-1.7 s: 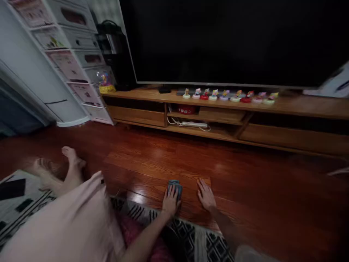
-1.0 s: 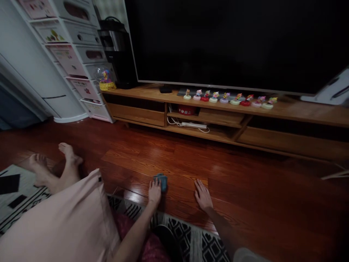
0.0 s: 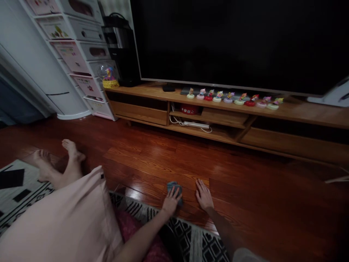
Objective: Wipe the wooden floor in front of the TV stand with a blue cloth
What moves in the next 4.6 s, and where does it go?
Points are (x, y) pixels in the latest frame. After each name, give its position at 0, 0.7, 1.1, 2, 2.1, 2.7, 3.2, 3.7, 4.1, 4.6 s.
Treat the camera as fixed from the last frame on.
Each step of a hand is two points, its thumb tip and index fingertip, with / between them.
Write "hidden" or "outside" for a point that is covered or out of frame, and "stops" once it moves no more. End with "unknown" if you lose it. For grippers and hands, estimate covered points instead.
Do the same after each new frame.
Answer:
blue cloth: (174, 192) (170, 190) (157, 179) (147, 176) (147, 178) (158, 179) (160, 184) (155, 182) (157, 176) (156, 181)
left hand: (174, 201)/(182, 194) (170, 199)/(177, 193) (156, 189)/(162, 179) (150, 184)/(153, 174) (148, 184)/(150, 175) (159, 186)/(163, 177) (163, 191)/(166, 184) (157, 189)/(161, 182) (157, 182)/(162, 176) (158, 188)/(161, 181)

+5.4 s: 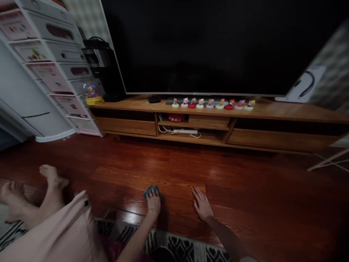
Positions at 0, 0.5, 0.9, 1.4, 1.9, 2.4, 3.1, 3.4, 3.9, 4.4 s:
blue cloth: (152, 193) (151, 204) (151, 191) (152, 205) (157, 214) (153, 209) (156, 210) (157, 201) (165, 209) (162, 207)
left hand: (154, 199)/(156, 191) (156, 211)/(157, 203) (151, 197)/(155, 189) (154, 212)/(157, 203) (162, 221)/(164, 211) (158, 216)/(160, 207) (160, 219)/(162, 209) (160, 209)/(163, 199) (170, 219)/(173, 208) (166, 220)/(169, 209)

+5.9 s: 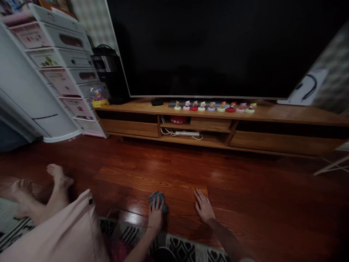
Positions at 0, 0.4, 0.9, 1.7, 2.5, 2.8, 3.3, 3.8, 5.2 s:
blue cloth: (158, 202) (172, 205) (173, 206) (158, 199) (144, 198) (184, 214) (142, 197) (169, 200) (166, 201)
left hand: (158, 213)/(163, 200) (170, 216)/(179, 206) (172, 219)/(179, 208) (160, 211)/(163, 199) (147, 208)/(149, 196) (184, 227)/(190, 216) (145, 207)/(147, 195) (167, 211)/(174, 202) (166, 214)/(172, 201)

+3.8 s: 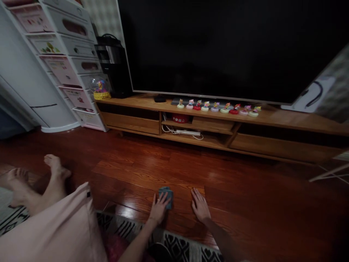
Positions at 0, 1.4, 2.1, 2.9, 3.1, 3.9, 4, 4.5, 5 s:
blue cloth: (166, 197) (163, 198) (131, 185) (176, 190) (163, 193) (179, 211) (172, 203) (149, 194) (163, 195)
left hand: (164, 208)/(171, 199) (162, 210)/(168, 199) (133, 193)/(136, 184) (175, 202)/(182, 191) (159, 202)/(168, 193) (177, 226)/(184, 215) (168, 215)/(176, 206) (149, 203)/(153, 193) (161, 207)/(167, 197)

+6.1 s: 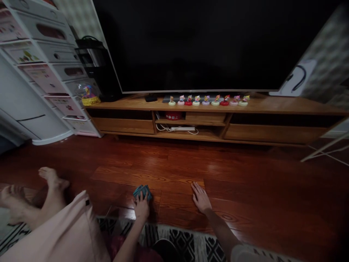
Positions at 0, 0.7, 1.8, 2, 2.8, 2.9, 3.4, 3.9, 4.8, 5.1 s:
blue cloth: (142, 194) (141, 192) (154, 199) (175, 206) (171, 204) (170, 202) (149, 194) (168, 195) stops
left hand: (144, 201)/(147, 192) (141, 200)/(145, 191) (155, 208)/(158, 200) (177, 216)/(180, 207) (171, 213)/(174, 204) (170, 211)/(174, 202) (148, 204)/(150, 196) (163, 204)/(168, 197) (163, 212)/(164, 197) (143, 210)/(146, 195)
right hand: (195, 194)/(190, 183) (194, 194)/(190, 184) (194, 194)/(190, 183) (194, 194)/(191, 184) (194, 194)/(190, 184) (195, 194)/(190, 184) (194, 194)/(191, 184) (195, 194)/(191, 184) (195, 193)/(191, 182) (164, 205)/(160, 193)

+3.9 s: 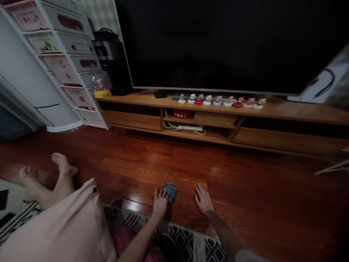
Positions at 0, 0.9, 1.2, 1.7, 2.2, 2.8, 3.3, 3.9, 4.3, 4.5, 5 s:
blue cloth: (170, 192) (167, 194) (167, 192) (168, 192) (166, 186) (172, 189) (172, 204) (169, 200) (175, 184) (175, 184) (194, 187)
left hand: (164, 200)/(169, 194) (163, 208)/(165, 193) (145, 204)/(149, 190) (143, 228)/(147, 208) (146, 223)/(149, 204) (146, 224)/(149, 207) (147, 224)/(150, 208) stops
right hand: (196, 195)/(193, 184) (197, 194)/(193, 182) (165, 202)/(162, 189) (171, 206)/(167, 192) (165, 197)/(160, 184) (167, 199)/(166, 185) (174, 220)/(164, 202) (169, 215)/(161, 198) (173, 195)/(169, 181) (171, 194)/(169, 180) (190, 197)/(188, 183)

